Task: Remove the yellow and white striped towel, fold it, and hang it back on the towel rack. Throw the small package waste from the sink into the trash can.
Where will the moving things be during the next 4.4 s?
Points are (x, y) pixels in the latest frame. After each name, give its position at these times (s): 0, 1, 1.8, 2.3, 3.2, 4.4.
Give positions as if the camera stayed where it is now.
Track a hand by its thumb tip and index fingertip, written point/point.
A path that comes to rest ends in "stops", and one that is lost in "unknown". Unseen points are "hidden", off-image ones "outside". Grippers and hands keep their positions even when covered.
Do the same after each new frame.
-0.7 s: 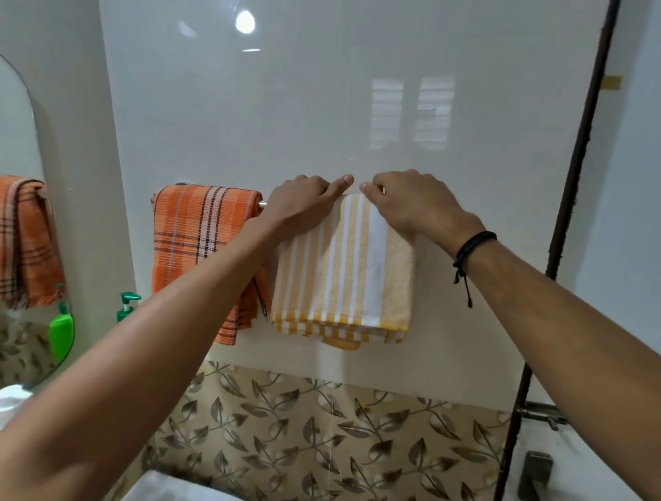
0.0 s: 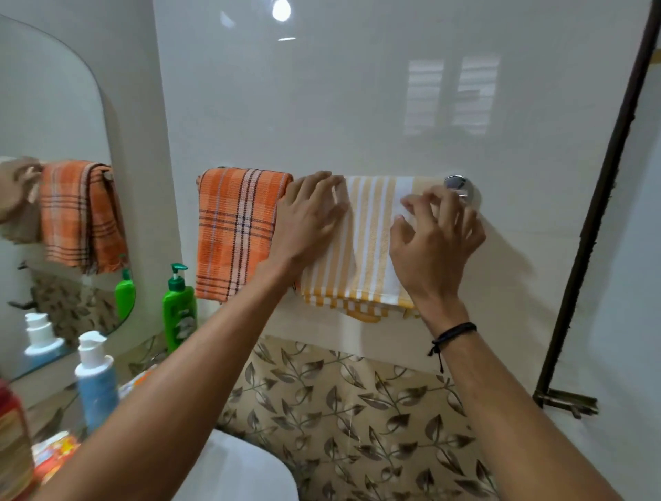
small orange and white sachet: (54, 454) (54, 454) (60, 450) (88, 448) outside outside
orange, yellow and silver wrapper: (137, 381) (137, 381) (137, 381) (155, 389) outside outside
left hand: (341, 204)/(336, 181) (219, 429)/(214, 388) outside/(84, 471) (102, 492)/(107, 460) outside outside
right hand: (405, 221)/(407, 207) (301, 387)/(296, 380) (174, 410)/(184, 419) (163, 402)/(165, 407) outside outside

